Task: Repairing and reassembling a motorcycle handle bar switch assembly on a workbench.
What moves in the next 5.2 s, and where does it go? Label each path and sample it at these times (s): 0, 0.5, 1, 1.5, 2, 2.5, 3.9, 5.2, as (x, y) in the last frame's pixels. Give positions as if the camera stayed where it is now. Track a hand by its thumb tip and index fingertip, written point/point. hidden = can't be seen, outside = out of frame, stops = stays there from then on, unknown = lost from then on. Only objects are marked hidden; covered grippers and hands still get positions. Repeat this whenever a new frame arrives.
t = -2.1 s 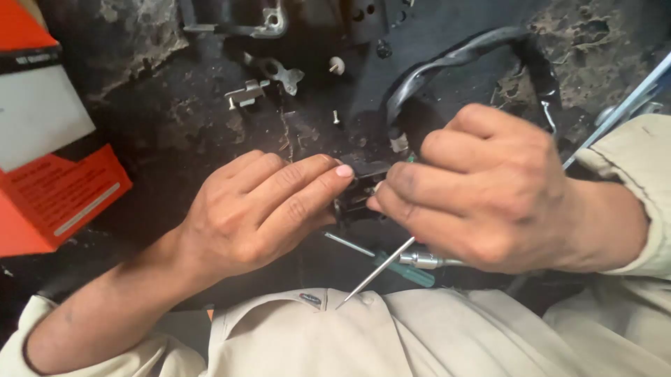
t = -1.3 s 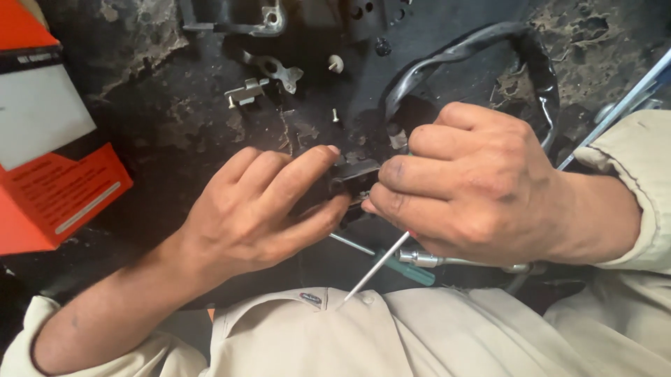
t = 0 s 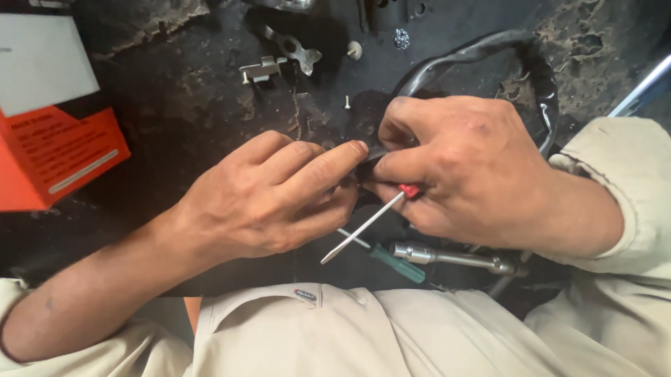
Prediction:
black plastic switch housing half: (365, 168) (359, 173) (362, 170) (362, 173) (359, 169) (356, 169) (344, 170) (348, 157)
red-handled flat screwdriver: (405, 193) (407, 187) (402, 194) (425, 203) (428, 241) (388, 246) hidden (384, 168)
wiring harness with white switch block and contacts: (461, 57) (467, 56) (414, 168) stops
left hand: (324, 195)/(338, 187) (322, 194)/(339, 184) (323, 188)/(334, 177) (320, 190)/(330, 178) (312, 198)/(327, 177) (307, 197)/(324, 177) (297, 208)/(316, 179) (305, 196)/(324, 171)
right hand: (382, 195)/(385, 177) (384, 193)/(383, 178) (414, 218)/(394, 165) (494, 246)/(440, 207) (444, 246)/(413, 217) (394, 220)/(395, 217) (422, 229)/(395, 190) (474, 204)/(409, 168)

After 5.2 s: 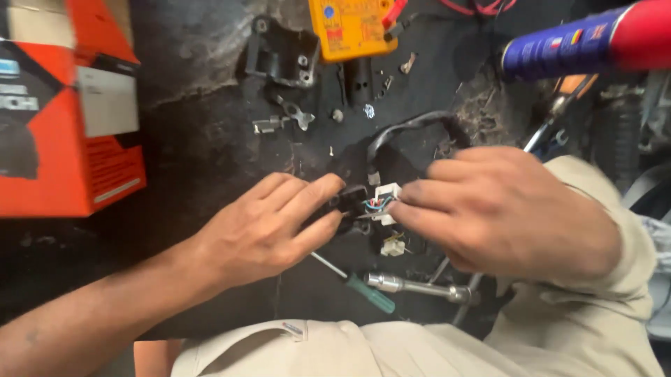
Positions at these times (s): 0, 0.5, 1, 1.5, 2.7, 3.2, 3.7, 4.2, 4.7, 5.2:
black plastic switch housing half: (350, 206) (346, 201) (337, 194) (335, 183) (314, 174) (314, 179) (311, 176) (314, 167) stops
red-handled flat screwdriver: (380, 214) (454, 222) (404, 183) (431, 151) (432, 121) (433, 123) (431, 124) (427, 129) (409, 143) (394, 175)
wiring harness with white switch block and contacts: (386, 201) (386, 201) (388, 197) (419, 180) (420, 148) (424, 152) (423, 151) (420, 157) (405, 169) (381, 182)
left hand: (313, 237)/(331, 216) (306, 222)/(323, 203) (301, 217)/(314, 195) (303, 208)/(311, 183) (288, 203)/(280, 159) (291, 194)/(278, 161) (293, 194)/(275, 156) (295, 181)/(289, 153) (328, 215)/(310, 164) (319, 218)/(312, 180)
right hand: (445, 241)/(400, 213) (464, 235)/(466, 206) (373, 221)/(372, 195) (394, 186)/(403, 169) (399, 160)/(401, 143) (401, 160)/(412, 147) (400, 162)/(410, 149) (398, 167)/(411, 151) (382, 185)/(392, 171) (353, 204)/(346, 187)

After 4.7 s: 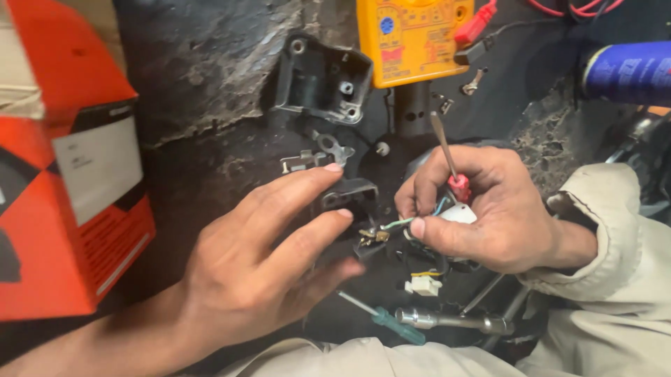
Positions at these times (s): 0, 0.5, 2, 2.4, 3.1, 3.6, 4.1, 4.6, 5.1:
red-handled flat screwdriver: (457, 180) (440, 222) (417, 266) (441, 250) (450, 266) (444, 274) (432, 292) (477, 289) (476, 66)
wiring harness with white switch block and contacts: (451, 214) (426, 238) (345, 269) (373, 272) (376, 267) (362, 276) (358, 278) (387, 302) (396, 319)
left hand: (353, 266)/(336, 212) (344, 274)/(339, 233) (341, 300)/(295, 273) (337, 301)/(334, 269) (336, 302)/(328, 283) (338, 308)/(316, 286) (314, 313)/(313, 265) (330, 312)/(325, 284) (336, 326)/(332, 321)
right hand: (419, 228)/(433, 212) (384, 254)/(377, 233) (346, 279)/(354, 257) (373, 280)/(368, 260) (386, 265)/(385, 242) (370, 273)/(369, 250) (360, 287)/(360, 263) (433, 307)/(409, 268) (371, 358)/(349, 287)

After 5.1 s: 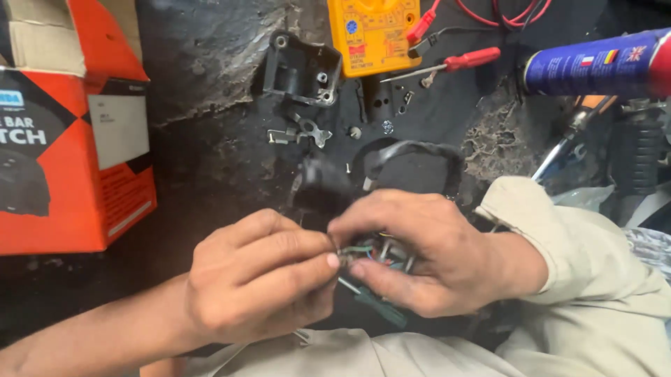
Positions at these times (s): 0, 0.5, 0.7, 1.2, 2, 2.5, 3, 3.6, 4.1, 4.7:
black plastic switch housing half: (321, 188) (321, 188) (321, 188) (321, 188) (288, 202) (300, 226) (328, 218) (332, 207) (334, 208) (338, 214)
wiring harness with white switch block and contacts: (384, 251) (401, 241) (408, 236) (344, 243) (364, 212) (405, 217) (416, 216) (416, 202) (403, 210) (406, 211)
left hand: (334, 264)/(333, 247) (328, 275)/(341, 260) (318, 273)/(336, 264) (315, 243)/(304, 229) (304, 256)/(313, 181) (332, 262)/(300, 170) (299, 245)/(321, 193) (308, 237)/(327, 190) (310, 229)/(330, 189) (299, 235)/(328, 189)
right hand: (364, 289)/(345, 226) (383, 255)/(377, 246) (380, 258)/(375, 253) (361, 240)/(353, 224) (377, 213)/(373, 200) (377, 219)/(375, 211) (384, 219)/(381, 208) (379, 215)/(410, 209) (370, 226)/(412, 214) (371, 225)/(418, 214)

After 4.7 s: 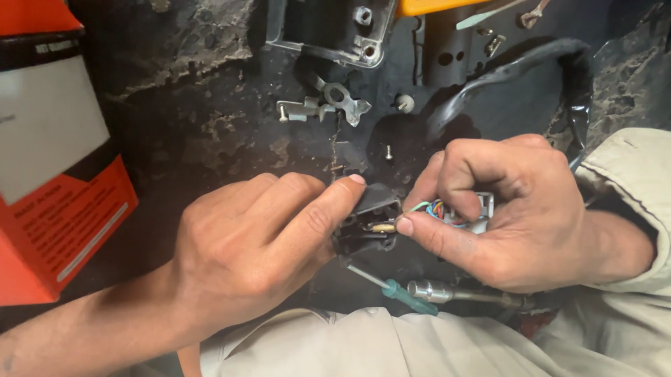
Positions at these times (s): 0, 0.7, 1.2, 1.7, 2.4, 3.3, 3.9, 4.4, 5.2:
black plastic switch housing half: (367, 220) (365, 217) (356, 208) stops
wiring harness with white switch block and contacts: (463, 209) (469, 205) (469, 200) (468, 204) (456, 234) (445, 203) (388, 249) (376, 248) (390, 268)
left hand: (312, 231)/(352, 179) (308, 232)/(350, 172) (347, 262)/(361, 205) (362, 250)/(359, 232) (348, 267)/(334, 246) (352, 273)/(321, 243) (343, 260)/(331, 246) (340, 249)/(329, 239) (348, 278)/(341, 271)
right hand: (411, 222)/(483, 218) (420, 221)/(496, 214) (420, 216)/(486, 210) (415, 229)/(460, 220) (471, 243)/(409, 218) (442, 240)/(402, 205) (399, 248)/(396, 230) (398, 243)/(384, 233) (409, 261)/(400, 239)

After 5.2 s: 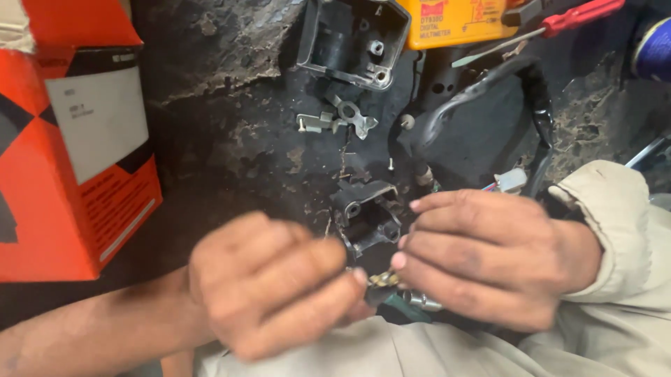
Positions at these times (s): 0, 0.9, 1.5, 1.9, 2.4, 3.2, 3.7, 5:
black plastic switch housing half: (366, 217) (379, 214) (379, 219) (384, 224) (388, 226) (383, 218) (376, 212) (371, 209)
wiring harness with white switch block and contacts: (396, 278) (404, 218) (410, 221) (414, 218) (436, 224) (444, 210) (431, 214) (431, 215)
left hand: (357, 287)/(352, 280) (341, 225)/(372, 190) (338, 236)/(367, 186) (351, 236)/(378, 188) (348, 234)/(376, 188) (343, 222)/(365, 186) (339, 215)/(362, 185) (336, 212)/(357, 185)
right hand: (413, 272)/(406, 251) (433, 248)/(404, 220) (407, 224)/(390, 212) (412, 241)/(407, 214) (423, 248)/(411, 217) (444, 238)/(403, 218) (421, 243)/(389, 216) (422, 248)/(388, 216)

